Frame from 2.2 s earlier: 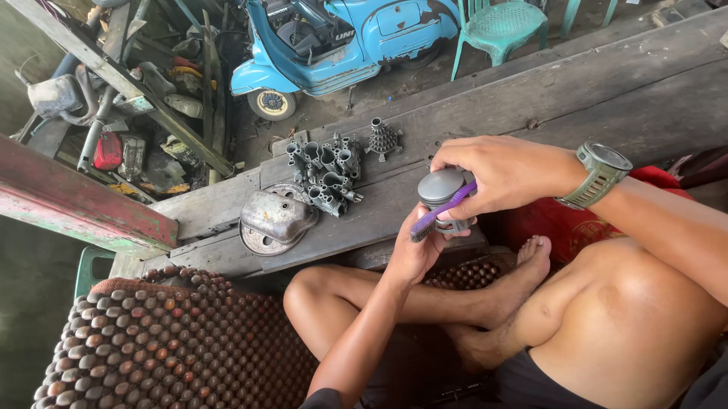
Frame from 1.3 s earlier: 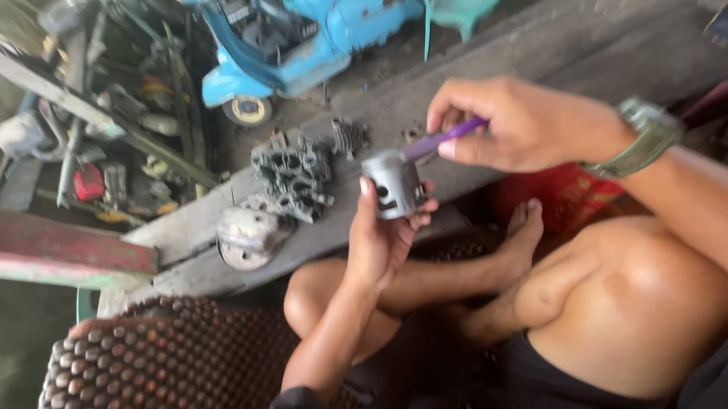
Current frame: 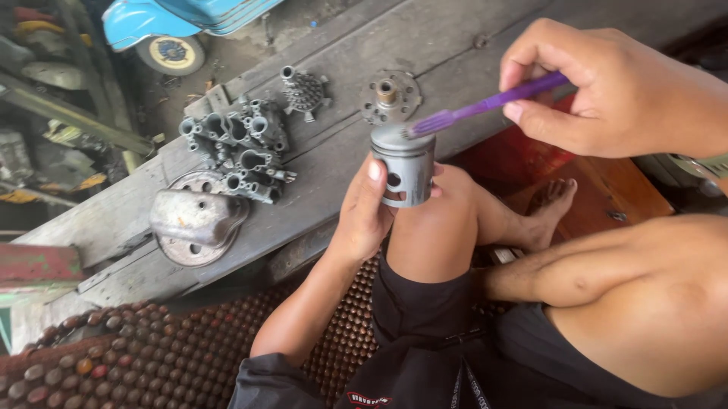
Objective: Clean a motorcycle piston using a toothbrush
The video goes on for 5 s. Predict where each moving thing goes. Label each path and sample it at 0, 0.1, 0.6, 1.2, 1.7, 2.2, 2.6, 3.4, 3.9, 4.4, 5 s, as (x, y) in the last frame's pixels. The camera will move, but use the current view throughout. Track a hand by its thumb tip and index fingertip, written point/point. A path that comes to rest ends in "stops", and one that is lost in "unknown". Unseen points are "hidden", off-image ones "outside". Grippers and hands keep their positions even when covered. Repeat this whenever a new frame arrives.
silver metal piston: (403, 166) (392, 180) (334, 217) (346, 194) (408, 110) (356, 97) (344, 88) (346, 93) (340, 87) (333, 88) (333, 88)
purple toothbrush: (487, 105) (482, 109) (402, 160) (397, 117) (507, 32) (432, 54) (395, 64) (374, 58) (380, 70) (358, 69) (367, 76)
left hand: (377, 165)/(419, 146) (370, 179)/(408, 165) (313, 216)/(347, 193) (325, 193)/(359, 174) (393, 102)/(419, 89) (333, 93)/(367, 78) (314, 82)/(366, 77) (321, 81)/(353, 66) (316, 72)/(350, 57) (303, 74)/(345, 59) (302, 69)/(343, 63)
right hand: (518, 113)/(515, 86) (514, 116)/(511, 90) (436, 165)/(424, 146) (435, 122)/(426, 98) (537, 51)/(542, 26) (450, 67)/(451, 50) (403, 66)/(404, 54) (389, 54)/(390, 49) (398, 65)/(397, 60) (375, 55)/(380, 53) (374, 65)/(389, 62)

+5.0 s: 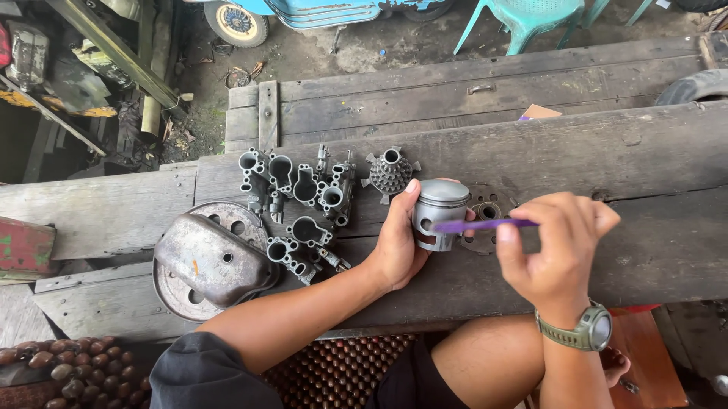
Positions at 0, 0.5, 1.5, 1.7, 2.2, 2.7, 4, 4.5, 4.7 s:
purple toothbrush: (488, 224) (499, 219) (497, 224) (486, 230) (488, 230) (500, 223) (488, 230) (496, 228) (503, 223)
left hand: (415, 180)/(462, 191) (420, 184)/(465, 190) (436, 196)/(469, 188) stops

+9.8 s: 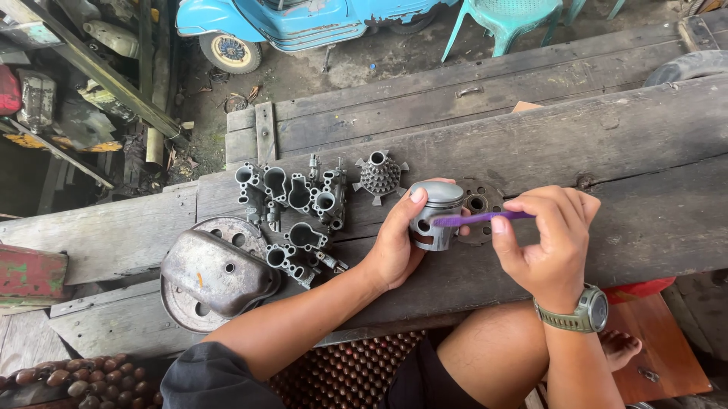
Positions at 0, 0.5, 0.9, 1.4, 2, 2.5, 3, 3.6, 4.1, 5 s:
silver metal piston: (435, 216) (434, 214) (434, 215) (435, 213) (435, 214) (431, 210) (440, 228) (483, 300) (569, 327) (609, 353)
purple toothbrush: (486, 217) (489, 214) (482, 221) (480, 221) (488, 219) (470, 214) (482, 237) (510, 288) (619, 343) (693, 378)
left hand: (423, 190)/(455, 186) (417, 192)/(451, 180) (417, 191)/(451, 179) (417, 190)/(452, 178) (422, 189)/(454, 177) (416, 179)/(455, 191) (417, 198)/(469, 201) (466, 294)/(525, 271) (569, 310)/(600, 289) (607, 323)/(640, 305)
right hand: (500, 214)/(512, 210) (503, 213)/(512, 212) (495, 216)/(505, 212) (495, 219)/(505, 213) (501, 217)/(510, 214) (488, 214)/(510, 216) (503, 234)/(551, 226) (544, 303)/(577, 272) (658, 347)/(695, 325) outside

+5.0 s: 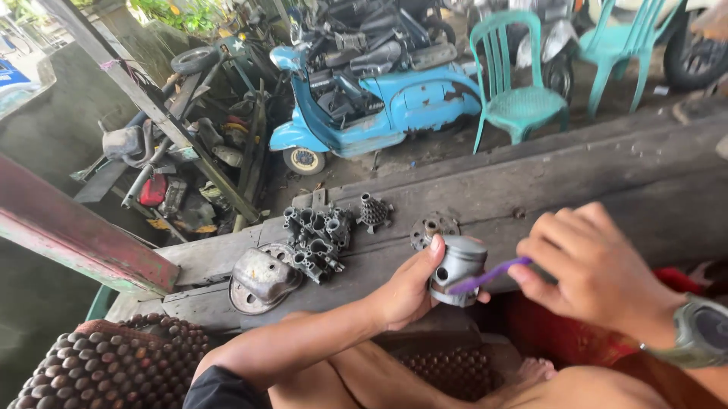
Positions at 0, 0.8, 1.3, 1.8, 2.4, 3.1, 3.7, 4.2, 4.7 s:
silver metal piston: (458, 270) (331, 298) (296, 296) (320, 291) (297, 289) (363, 359) (324, 370) (313, 368) (325, 270)
purple toothbrush: (494, 274) (385, 283) (390, 292) (397, 293) (340, 288) (407, 351) (354, 363) (342, 364) (338, 255)
left hand: (438, 240)/(485, 249) (308, 269)/(364, 270) (264, 273)/(326, 278) (296, 266)/(340, 284) (273, 272)/(316, 273) (339, 328)/(380, 342) (293, 341)/(351, 343) (287, 338)/(340, 342) (295, 252)/(341, 248)
right hand: (511, 268)/(528, 260) (396, 279)/(413, 263) (395, 293)/(413, 258) (403, 292)/(419, 258) (345, 279)/(359, 255) (420, 339)/(429, 322) (366, 355)/(379, 328) (353, 355)/(364, 329) (346, 249)/(356, 238)

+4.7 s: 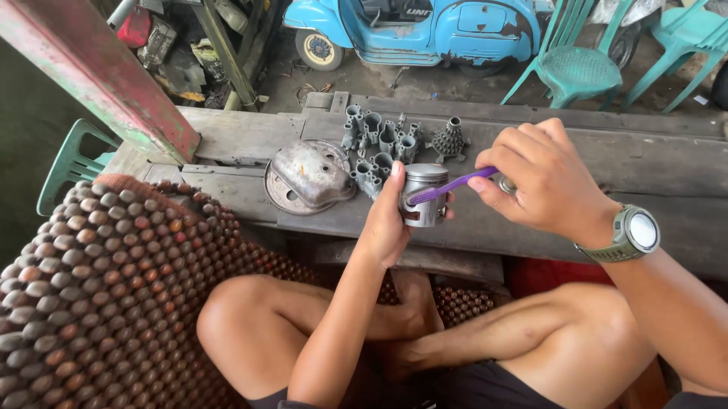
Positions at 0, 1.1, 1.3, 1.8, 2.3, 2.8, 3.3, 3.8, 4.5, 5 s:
silver metal piston: (424, 194) (444, 182) (447, 183) (443, 180) (442, 180) (443, 189) (445, 196) (446, 203) (445, 208) (446, 210)
purple toothbrush: (455, 183) (472, 166) (473, 163) (472, 165) (470, 174) (488, 177) (486, 200) (473, 210) (483, 206) (480, 210)
left hand: (399, 164)/(444, 174) (430, 162)/(455, 164) (432, 165)/(456, 165) (426, 166)/(450, 160) (424, 165)/(451, 160) (433, 169)/(458, 168) (435, 181)/(462, 172) (438, 187)/(467, 179) (434, 188)/(464, 183) (438, 191)/(467, 185)
right hand: (472, 180)/(483, 170) (482, 154)/(493, 148) (481, 149)/(490, 142) (484, 156)/(488, 150) (481, 163)/(488, 159) (498, 175)/(507, 171) (494, 197)/(500, 196) (480, 210)/(489, 205) (493, 205)/(498, 203) (487, 210)/(491, 204)

